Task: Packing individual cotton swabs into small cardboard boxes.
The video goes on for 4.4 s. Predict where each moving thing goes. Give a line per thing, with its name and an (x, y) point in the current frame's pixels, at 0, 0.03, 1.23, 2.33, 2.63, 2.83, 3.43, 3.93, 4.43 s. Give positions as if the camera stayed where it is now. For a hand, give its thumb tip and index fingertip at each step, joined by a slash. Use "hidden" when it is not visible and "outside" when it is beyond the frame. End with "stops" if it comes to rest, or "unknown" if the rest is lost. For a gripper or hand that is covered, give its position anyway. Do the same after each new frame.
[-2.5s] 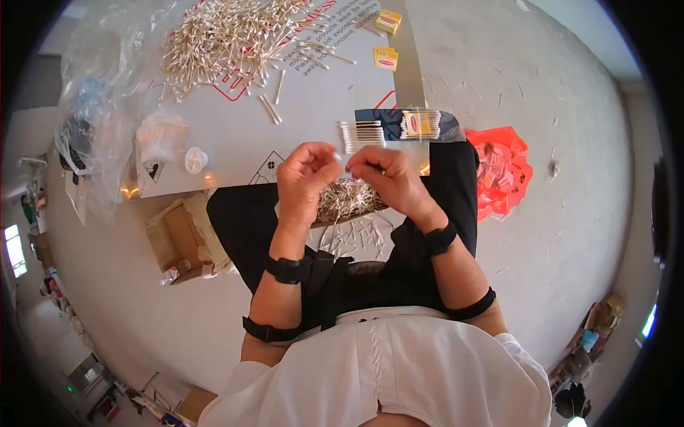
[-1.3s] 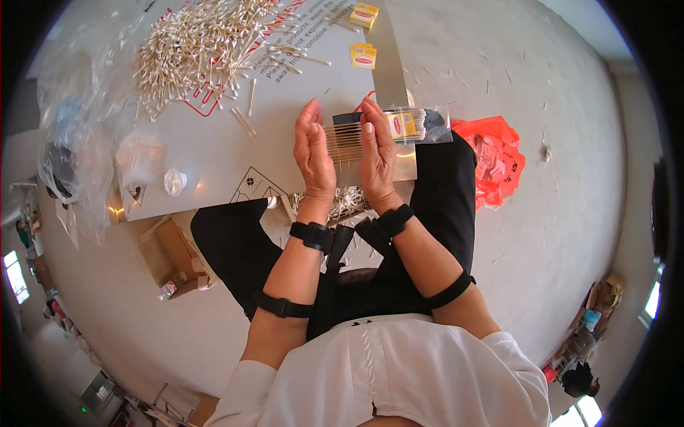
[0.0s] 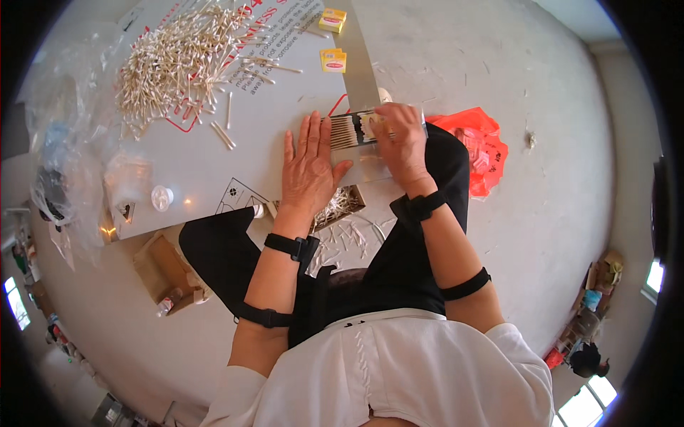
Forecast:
row of cotton swabs: (339, 132) (339, 133) (356, 127) hidden hidden hidden hidden hidden hidden
single cotton swab: (226, 133) (226, 133) (226, 133) (226, 133) (226, 133) (226, 133) (219, 128) (222, 142) (274, 179)
left hand: (347, 161)/(324, 119) (347, 161)/(324, 119) (373, 153)/(353, 110) (347, 108)/(349, 85) (276, 132)/(274, 121) (225, 153)/(224, 154) (232, 130)/(221, 138) (223, 137)/(223, 147) (279, 170)/(278, 180)
right hand: (371, 131)/(372, 118) (378, 125)/(383, 117) (380, 124)/(397, 95) (398, 107)/(381, 104) (419, 114)/(416, 108) (408, 126)/(422, 112) (311, 155)/(309, 153) (298, 156)/(298, 154) (284, 157)/(280, 155)

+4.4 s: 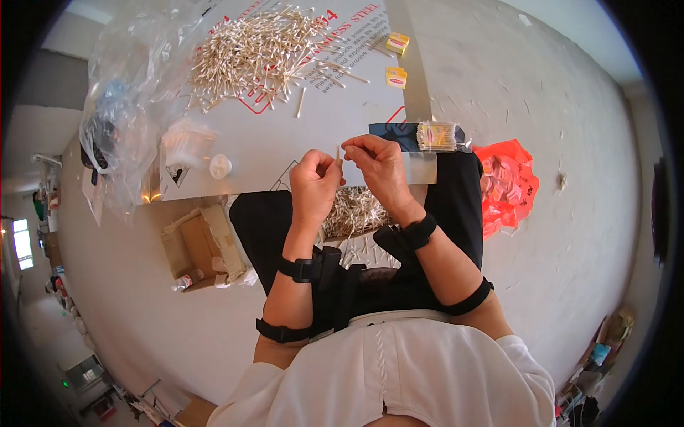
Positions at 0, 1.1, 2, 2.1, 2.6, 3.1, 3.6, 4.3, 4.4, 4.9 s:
single cotton swab: (339, 161) (332, 183) (334, 179) (335, 178) (343, 177) (350, 178) (351, 177) stops
left hand: (341, 160)/(338, 168) (328, 173)/(329, 181) (332, 172)/(332, 177) (333, 172)/(332, 178) (339, 174)/(340, 181) (344, 176)/(342, 181) stops
right hand: (347, 149)/(343, 147) (364, 187)/(362, 187) (364, 197)/(366, 196) (359, 188)/(358, 183) (350, 163)/(344, 161) (352, 163)/(350, 163) (352, 163)/(349, 161) (354, 163)/(348, 162) (353, 166)/(349, 163) (353, 171)/(354, 167)

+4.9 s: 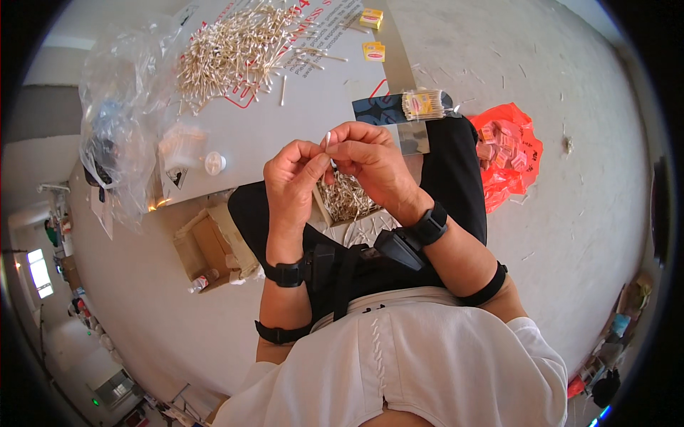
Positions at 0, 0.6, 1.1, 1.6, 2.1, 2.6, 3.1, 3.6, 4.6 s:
single cotton swab: (328, 151) (335, 155) (349, 183) (354, 229) (356, 233) (354, 223) (346, 216) stops
left hand: (326, 154)/(325, 159) (327, 164)/(326, 171) (345, 192)/(341, 197) (348, 234)/(348, 228) (348, 247)/(354, 238) (350, 236)/(352, 231) (344, 221)/(340, 222) (344, 217)/(336, 219) (342, 213)/(327, 223)
right hand: (333, 148)/(333, 143) (339, 140)/(338, 142) (344, 174)/(346, 168) (357, 197)/(350, 201) (351, 195)/(353, 207) (361, 202)/(351, 198) (354, 215)/(349, 212) (351, 212)/(347, 205) (344, 223)/(339, 216)

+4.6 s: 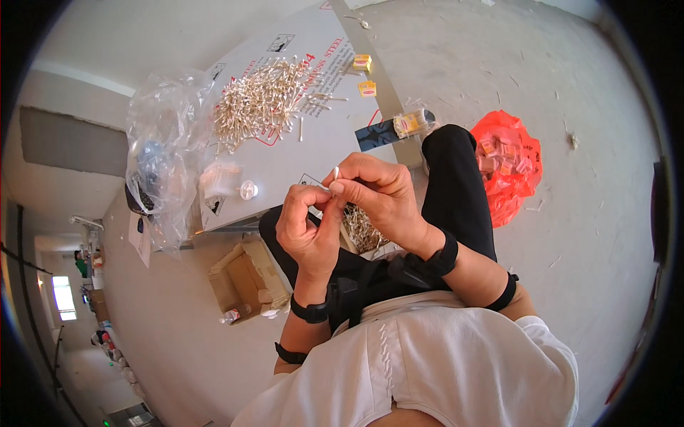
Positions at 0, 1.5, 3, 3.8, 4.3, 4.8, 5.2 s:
single cotton swab: (336, 184) (346, 157) (340, 153) stops
left hand: (338, 193)/(326, 198) (343, 164)/(339, 159) (331, 135)/(330, 130) (329, 125)/(326, 119) (328, 127)/(324, 124) (286, 127)/(277, 139) (310, 133)/(304, 141)
right hand: (334, 189)/(330, 185) (360, 154)/(355, 144) (359, 157)/(359, 153) stops

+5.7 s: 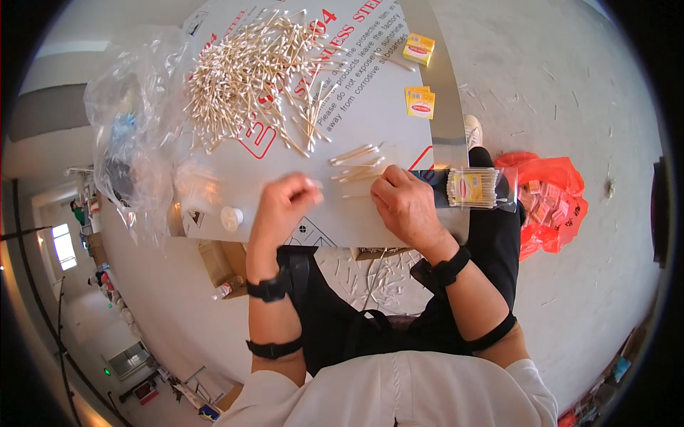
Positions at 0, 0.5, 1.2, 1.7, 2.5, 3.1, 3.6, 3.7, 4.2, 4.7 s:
bunch of cotton swabs: (358, 163) (358, 163) (367, 161) (373, 170) (370, 177) (375, 185) (375, 188) (374, 187) (371, 180) (376, 185)
left hand: (318, 195)/(312, 194) (308, 149)/(298, 152) (343, 142)/(344, 135) (393, 125)/(387, 122) (366, 190)/(356, 164) (381, 212)/(362, 163) (390, 217)/(364, 164) unknown
right hand: (381, 195)/(383, 193) (385, 198)/(386, 195) (382, 199)/(383, 195) (381, 199)/(382, 195) (380, 200)/(383, 198) (410, 178)/(412, 168) (412, 171)/(413, 164) (412, 172)/(412, 160) (409, 165)/(401, 146) (405, 169)/(393, 146)

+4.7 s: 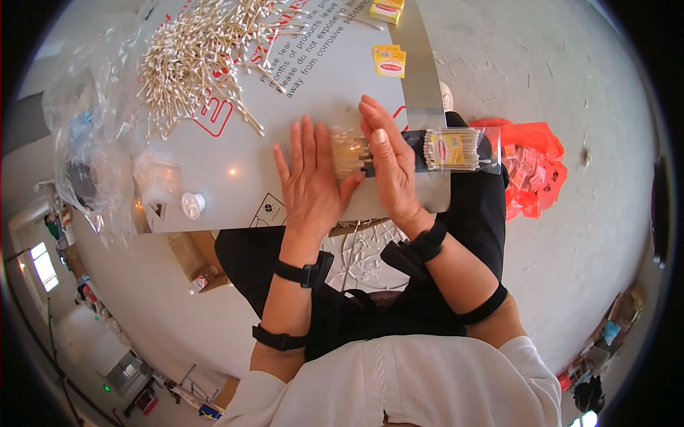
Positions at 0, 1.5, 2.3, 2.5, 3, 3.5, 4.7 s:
left hand: (357, 173)/(318, 125) (355, 170)/(314, 125) (289, 146)/(267, 118) (306, 162)/(303, 153) (316, 160)/(311, 158) (329, 206)/(312, 171) (333, 153)/(334, 147)
right hand: (378, 132)/(363, 108) (403, 120)/(386, 100) (388, 139)/(378, 112) (387, 136)/(378, 114) (386, 136)/(378, 123) (414, 144)/(402, 128) (379, 163)/(380, 158)

